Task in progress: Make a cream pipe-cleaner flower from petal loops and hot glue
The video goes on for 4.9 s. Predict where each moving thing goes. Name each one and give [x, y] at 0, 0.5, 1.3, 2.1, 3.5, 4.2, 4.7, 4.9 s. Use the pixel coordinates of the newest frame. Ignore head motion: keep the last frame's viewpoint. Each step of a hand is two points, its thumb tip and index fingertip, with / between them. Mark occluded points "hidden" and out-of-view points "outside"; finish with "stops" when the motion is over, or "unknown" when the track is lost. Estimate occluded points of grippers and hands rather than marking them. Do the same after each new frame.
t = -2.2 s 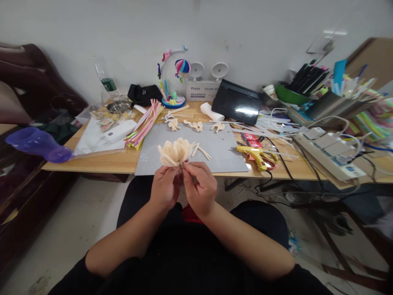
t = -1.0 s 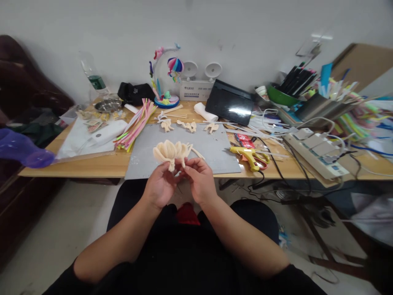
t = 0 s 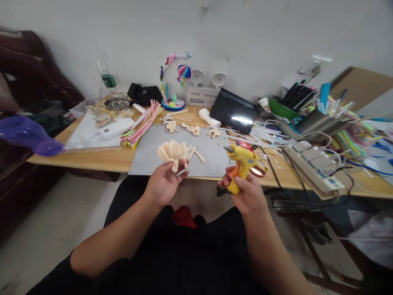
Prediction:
cream pipe-cleaner flower: [173, 152] [171, 154] [171, 155] [165, 151] [180, 158] [185, 161] stops
yellow hot glue gun: [241, 161] [228, 181] [207, 191] [209, 191] [238, 157] stops
cream pipe-cleaner petal loop: [182, 171] [179, 171] hidden hidden [195, 173] [194, 175] [196, 174] [197, 168]
left hand: [173, 162]/[176, 162] [173, 164]/[175, 166] [175, 166]/[180, 166] [167, 161]/[170, 161] [181, 170]/[187, 171] [186, 173]/[188, 177] stops
right hand: [235, 177]/[231, 170] [213, 194]/[215, 184] [193, 193]/[197, 196] [195, 197]/[200, 196] [199, 173]/[196, 173] [194, 171]/[195, 179] [194, 172]/[194, 177] [193, 170]/[193, 164]

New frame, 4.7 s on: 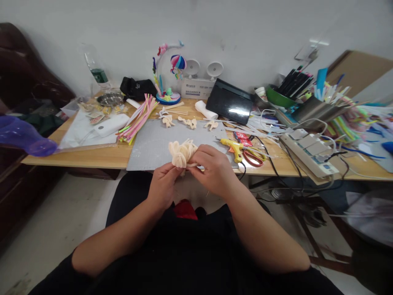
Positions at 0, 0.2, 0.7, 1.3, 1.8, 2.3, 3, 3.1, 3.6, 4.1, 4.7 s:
cream pipe-cleaner flower: [182, 153] [181, 153] [178, 150] [182, 152] [174, 147] [179, 146] [193, 141] [195, 141] [198, 141] [200, 141] [201, 141]
cream pipe-cleaner petal loop: [192, 166] [193, 160] [188, 150] hidden hidden hidden hidden hidden hidden hidden hidden
left hand: [182, 166]/[185, 171] [181, 164]/[184, 168] [180, 161]/[184, 161] [181, 163]/[182, 165] [175, 158]/[187, 155] [181, 157]/[193, 156] [172, 158]/[174, 160] [173, 158]/[176, 159] [171, 163]/[169, 164] [151, 157]/[156, 164] [150, 151]/[156, 157]
right hand: [191, 163]/[191, 169] [190, 162]/[189, 156] [186, 169]/[181, 164] [187, 169]/[180, 167] [182, 170]/[176, 172] [185, 167]/[180, 173] [193, 162]/[190, 164] [195, 162]/[191, 164] [197, 162]/[194, 163] [203, 164]/[199, 164] [202, 163]/[196, 165]

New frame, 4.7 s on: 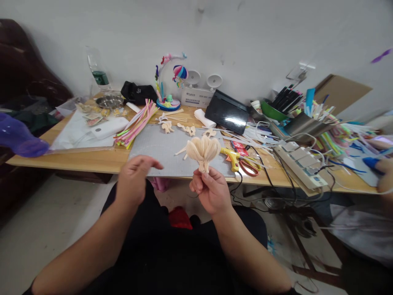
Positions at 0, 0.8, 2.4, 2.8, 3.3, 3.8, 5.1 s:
cream pipe-cleaner flower: [203, 151] [185, 153] [137, 146] [149, 144] [159, 150] [157, 152] [161, 154]
yellow hot glue gun: [232, 157] [232, 157] [232, 157] [232, 157] [232, 155] [228, 158] [204, 193]
left hand: [151, 157]/[157, 164] [183, 167]/[179, 164] [141, 156]/[145, 152] [151, 155]/[157, 148] [163, 164]/[170, 152] [162, 166]/[167, 156] [170, 167]/[170, 159]
right hand: [203, 172]/[197, 174] [190, 177]/[184, 175] unknown

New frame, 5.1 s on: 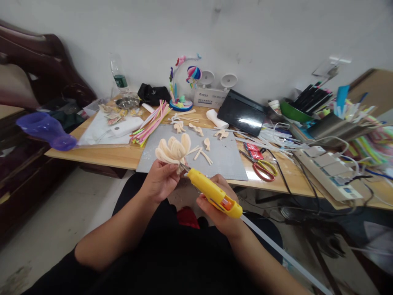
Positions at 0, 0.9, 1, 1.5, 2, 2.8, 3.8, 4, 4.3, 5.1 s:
cream pipe-cleaner flower: [173, 152] [158, 142] [157, 141] [166, 141] [163, 142] [173, 149] [181, 150] [181, 149] [179, 151] [191, 148]
yellow hot glue gun: [214, 193] [243, 162] [248, 160] [251, 161] stops
cream pipe-cleaner petal loop: [207, 143] [207, 143] [207, 143] [207, 143] [203, 134] [184, 144] [190, 148] [190, 149] hidden hidden
left hand: [181, 165]/[182, 157] [165, 153]/[163, 150] [164, 152]/[162, 149] [172, 152]/[171, 148] [169, 151]/[169, 146] [185, 162]/[181, 157] [184, 163]/[182, 152] [182, 161]/[181, 155] [182, 162]/[181, 155] [190, 163]/[188, 154]
right hand: [199, 196]/[202, 202] [232, 168]/[233, 170] [240, 161]/[241, 166] [219, 148]/[218, 150] [206, 142]/[206, 143] [189, 171]/[185, 162] [194, 167]/[188, 163] [194, 169]/[188, 164] [194, 166]/[192, 159] [190, 165]/[191, 160]

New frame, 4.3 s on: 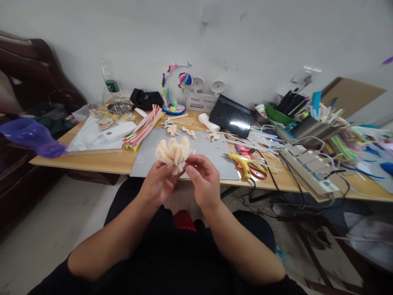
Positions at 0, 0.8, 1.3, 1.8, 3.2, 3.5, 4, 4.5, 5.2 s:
cream pipe-cleaner flower: [173, 153] [184, 151] [179, 150] [179, 150] [175, 152] [162, 146] [168, 143] [168, 146] [169, 146]
yellow hot glue gun: [241, 161] [241, 161] [241, 161] [241, 161] [241, 161] [241, 161] [246, 157] [237, 172] [207, 183]
left hand: [176, 164]/[175, 158] [184, 165]/[181, 157] [183, 163]/[182, 157] [181, 164]/[179, 154] [180, 165]/[180, 158] [169, 158]/[168, 154] [172, 155]/[170, 155] [171, 157]/[169, 155] [170, 159]/[166, 159]
right hand: [187, 167]/[186, 161] [184, 167]/[185, 162] [182, 171]/[182, 165] [191, 169]/[186, 164] [187, 175]/[182, 167] [229, 164]/[229, 166] [244, 166]/[246, 166] [222, 183]/[222, 174] [195, 186]/[199, 189]

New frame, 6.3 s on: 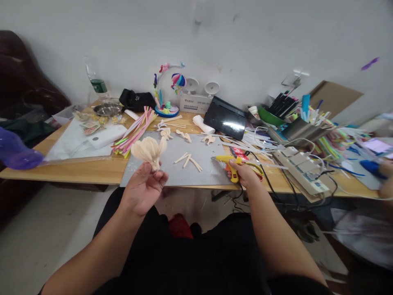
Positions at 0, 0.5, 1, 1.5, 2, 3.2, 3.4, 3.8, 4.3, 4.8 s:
cream pipe-cleaner flower: [149, 152] [151, 146] [151, 144] [168, 153] [170, 162] [172, 164] [173, 166] [177, 167] [178, 173] [178, 173]
cream pipe-cleaner petal loop: [209, 140] [210, 139] [203, 138] [184, 168] [182, 162] [184, 166] [186, 168] hidden hidden hidden
left hand: [152, 163]/[151, 165] [155, 156]/[153, 159] [152, 155]/[150, 159] [169, 166]/[165, 166] [171, 176]/[165, 177] [170, 179]/[165, 181] [172, 182]/[168, 181] [174, 183]/[171, 180] [177, 183]/[175, 173] [171, 185]/[175, 183]
right hand: [229, 162]/[229, 168] [216, 144]/[212, 141] [204, 139]/[203, 140] [189, 168]/[182, 168] [190, 179]/[181, 185] [182, 180]/[190, 177] [177, 182]/[186, 181] [176, 184]/[181, 182] [181, 185]/[180, 184] [186, 188]/[181, 186]

